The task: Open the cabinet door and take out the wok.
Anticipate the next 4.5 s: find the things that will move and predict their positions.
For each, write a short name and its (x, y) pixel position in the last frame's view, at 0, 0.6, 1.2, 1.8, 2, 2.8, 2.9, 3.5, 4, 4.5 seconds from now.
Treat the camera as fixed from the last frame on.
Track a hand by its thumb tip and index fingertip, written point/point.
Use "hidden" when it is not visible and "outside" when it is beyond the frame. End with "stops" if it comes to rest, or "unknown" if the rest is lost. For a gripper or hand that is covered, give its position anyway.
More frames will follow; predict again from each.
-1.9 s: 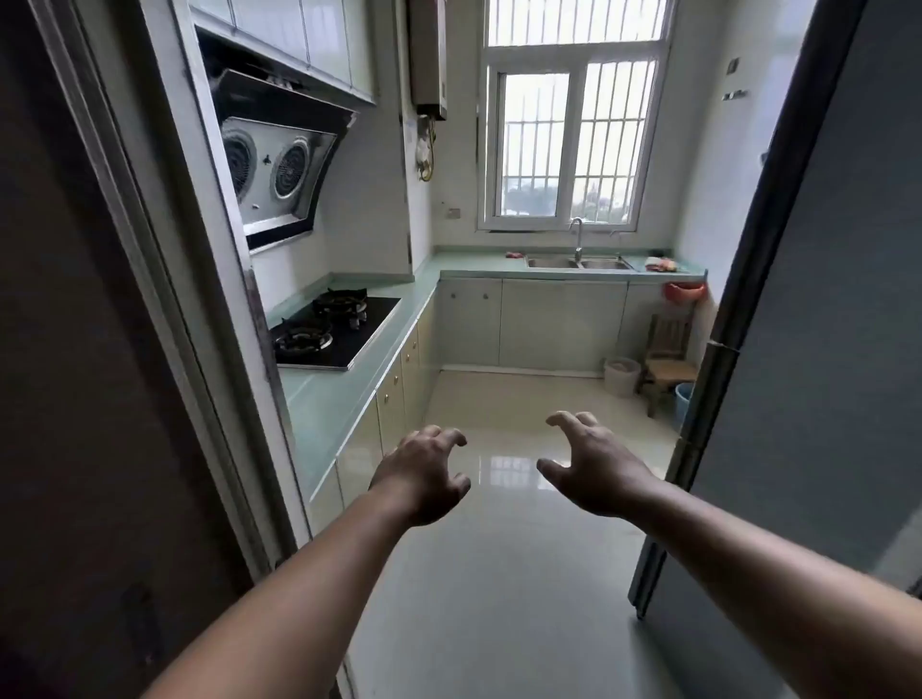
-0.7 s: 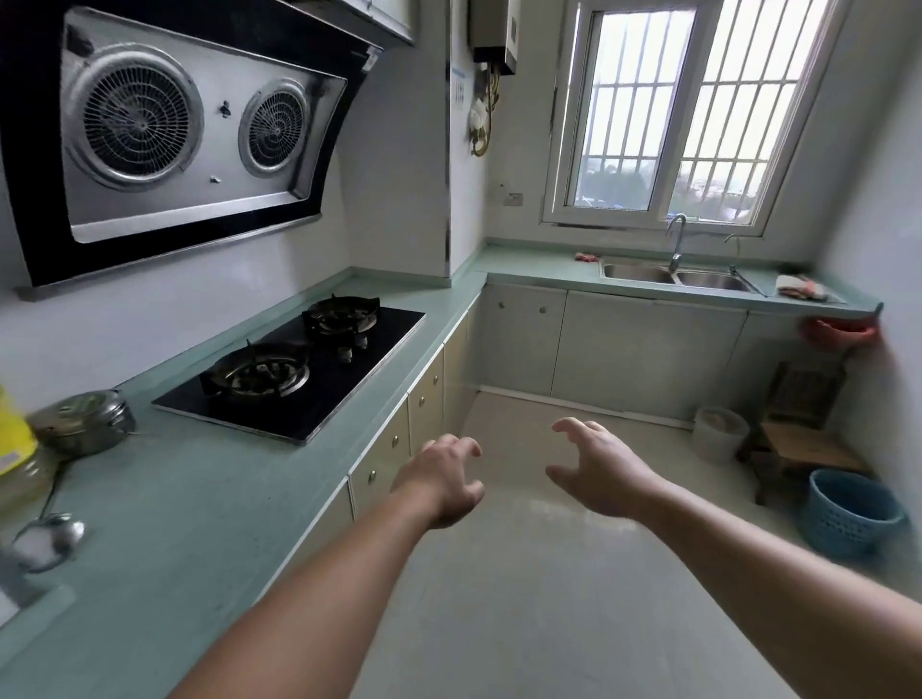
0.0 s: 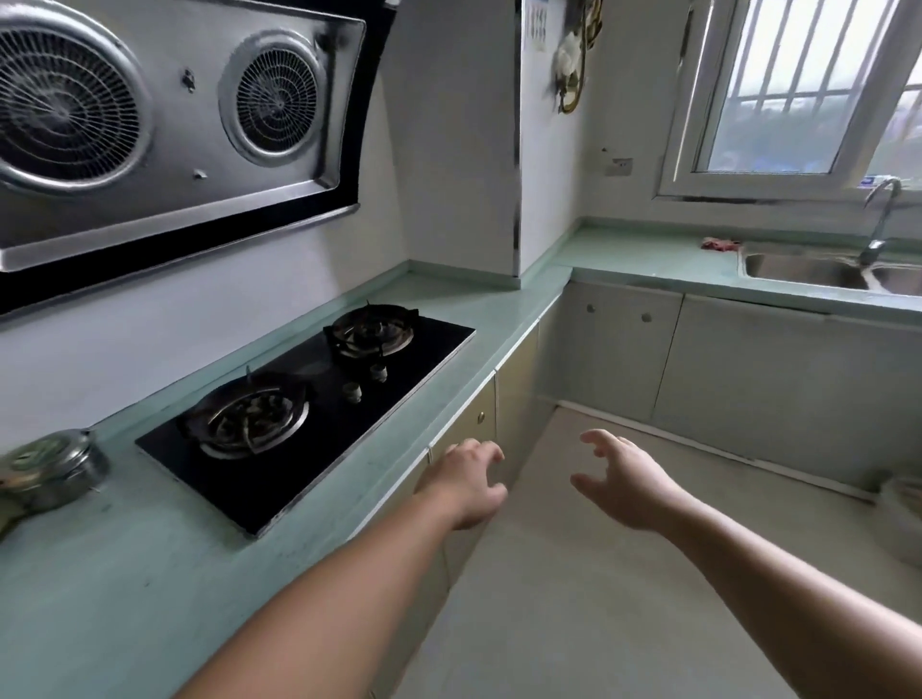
olive cabinet door with round vents: (421, 584) (421, 584) (421, 584) (421, 584) (421, 584) (416, 556) (418, 552) (429, 553) (447, 550) (442, 545)
left hand: (503, 480)/(502, 451) (512, 369)/(508, 356) (435, 351)/(421, 346) (461, 415)/(446, 420) (463, 448)/(450, 452) (415, 463)/(421, 462) (415, 462)/(421, 461) (427, 458)/(426, 460) (449, 460)/(439, 488) (428, 484)/(446, 475)
right hand: (570, 477)/(580, 434) (534, 359)/(532, 339) (455, 341)/(444, 329) (472, 387)/(456, 386) (477, 418)/(465, 418) (447, 491)/(442, 491) (449, 492)/(443, 493) (456, 459)/(452, 459) (437, 457)/(436, 456) (488, 482)/(485, 483)

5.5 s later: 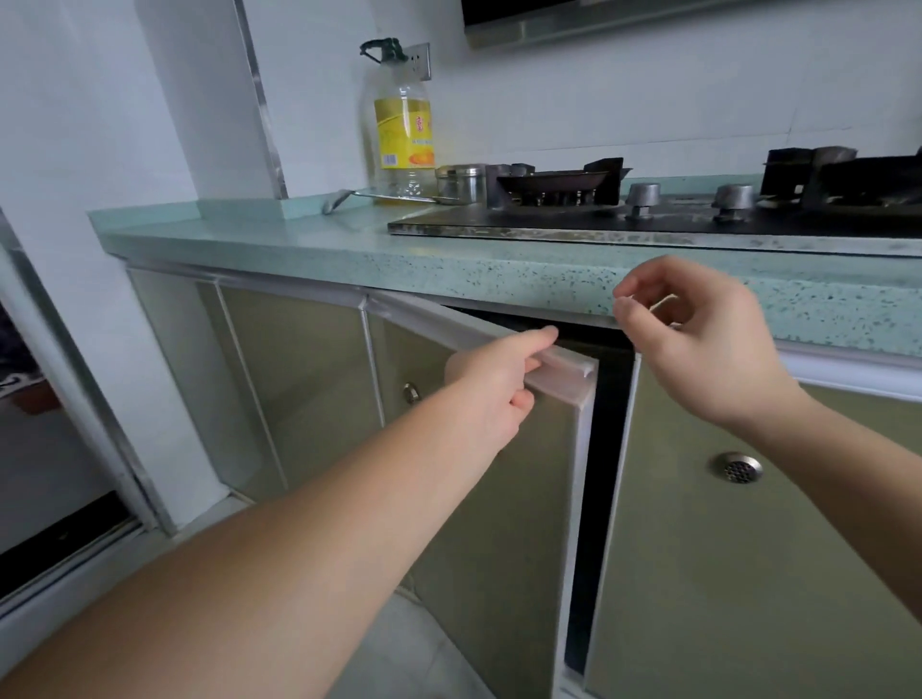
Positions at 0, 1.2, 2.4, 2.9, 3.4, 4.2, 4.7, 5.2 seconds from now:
olive cabinet door with round vents: (483, 526) (276, 521) (309, 453) stops
olive cabinet door with round vents: (756, 555) hidden (838, 594) (894, 691) outside outside outside outside
left hand: (561, 341)/(535, 352) (121, 367)/(103, 352) (563, 399)/(576, 385) (781, 406)/(863, 415) unknown
right hand: (617, 302)/(615, 303) (205, 372)/(179, 348) (604, 455)/(608, 426) (675, 662)/(693, 672) outside unknown

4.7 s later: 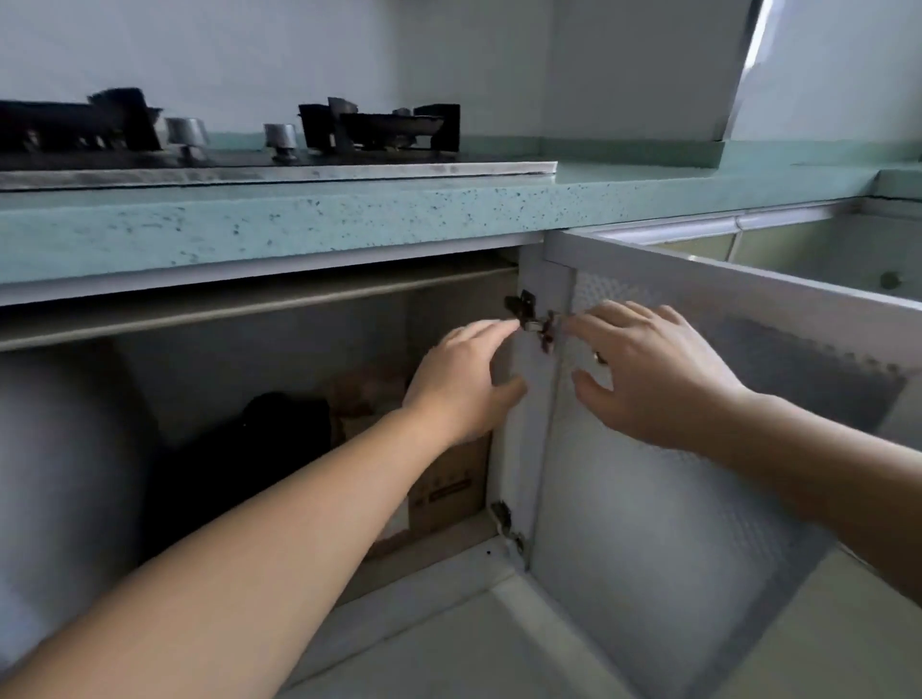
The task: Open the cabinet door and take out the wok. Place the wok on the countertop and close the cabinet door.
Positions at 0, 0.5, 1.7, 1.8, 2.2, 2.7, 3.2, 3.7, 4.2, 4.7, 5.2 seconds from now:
black wok with long handle: (267, 454) (267, 454) (226, 472) (226, 472) (229, 472) (225, 484) (213, 494) (191, 507) (83, 494) hidden hidden
left hand: (524, 369)/(517, 317) (206, 538)/(203, 486) (144, 597)/(127, 569) (142, 593)/(119, 565) (144, 601)/(126, 573) (183, 593)/(165, 567) (183, 607)/(164, 580) (145, 613)/(139, 582) outside unknown
right hand: (574, 373)/(566, 333) (330, 497)/(323, 455) (160, 582)/(163, 589) (161, 575)/(166, 585) (180, 571)/(175, 576) (231, 542)/(230, 559) (212, 571)/(221, 570) (218, 577)/(221, 559) (121, 607)/(110, 565) unknown

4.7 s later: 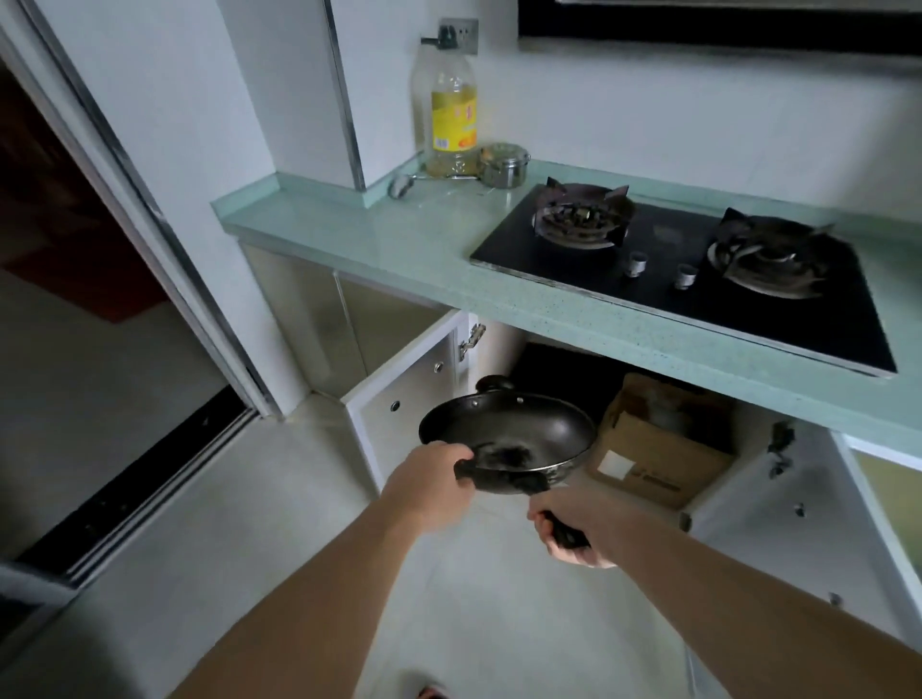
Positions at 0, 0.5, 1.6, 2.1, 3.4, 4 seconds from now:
black wok with long handle: (509, 438) (582, 415) outside outside outside outside
left hand: (466, 474)/(474, 451) (676, 644)/(680, 552) outside outside outside outside
right hand: (532, 527)/(545, 511) outside outside outside outside outside

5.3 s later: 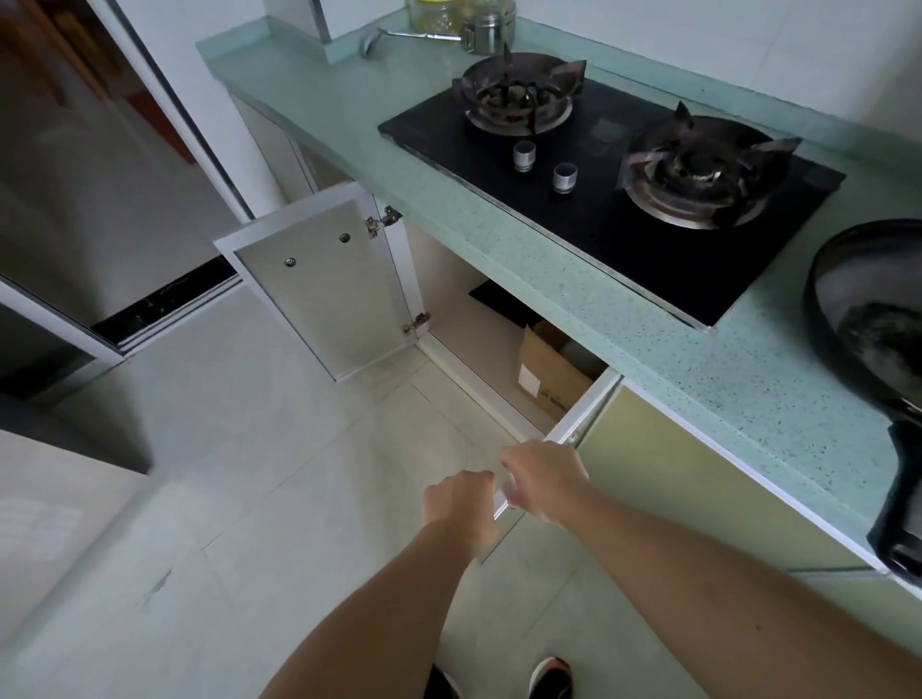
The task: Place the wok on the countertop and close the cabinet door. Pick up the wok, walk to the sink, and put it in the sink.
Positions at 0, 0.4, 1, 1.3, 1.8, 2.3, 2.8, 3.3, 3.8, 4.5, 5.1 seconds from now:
olive cabinet door with round vents: (324, 288) (324, 288) (324, 288) (324, 288) (324, 288) (311, 263) (363, 274) (404, 263) (410, 265) (415, 254) (415, 254)
olive cabinet door with round vents: (547, 461) (535, 420) (528, 382) (530, 380) (545, 403) stops
left hand: (477, 507)/(485, 487) (415, 387)/(432, 378) (402, 309)/(409, 305) (394, 284)/(401, 281) (275, 220)/(279, 209) (240, 224)/(245, 227) (325, 263)/(330, 263) (397, 258)/(410, 247) (401, 227)/(407, 226) (594, 132)/(625, 125) (831, 306)/(896, 312)
right hand: (518, 476)/(516, 470) (446, 388)/(460, 394) (456, 331)/(477, 305) (452, 311)/(480, 297) (290, 231)/(303, 219) (273, 236)/(270, 216) (331, 251)/(333, 251) (425, 273)/(428, 270) (436, 238)/(438, 240) (635, 166)/(664, 140) (856, 366)/(916, 359)

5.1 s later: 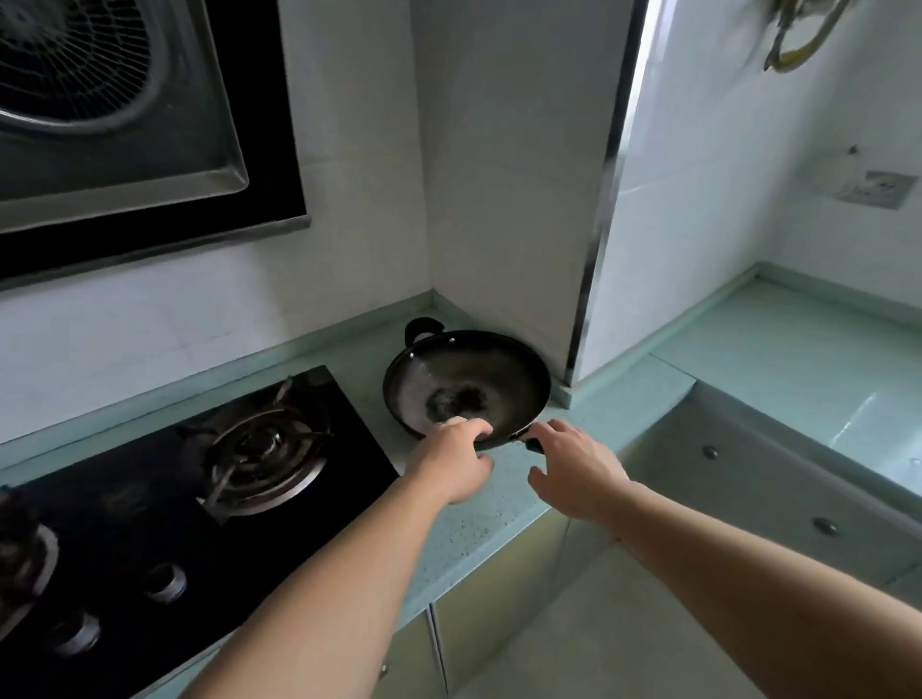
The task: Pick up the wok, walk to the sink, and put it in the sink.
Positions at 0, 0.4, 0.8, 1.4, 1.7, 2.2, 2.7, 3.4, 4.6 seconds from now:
black wok with long handle: (467, 385) (467, 385) (477, 386) (487, 398) (498, 446) (666, 550) hidden hidden outside
left hand: (483, 453)/(491, 425) (516, 448)/(513, 427) (512, 473)/(500, 444) (475, 510)/(469, 480) (462, 576)/(468, 530) outside/(594, 636) outside outside outside
right hand: (532, 465)/(527, 435) (564, 445)/(574, 437) (556, 471)/(557, 476) (530, 497)/(543, 497) (522, 586)/(539, 592) outside unknown

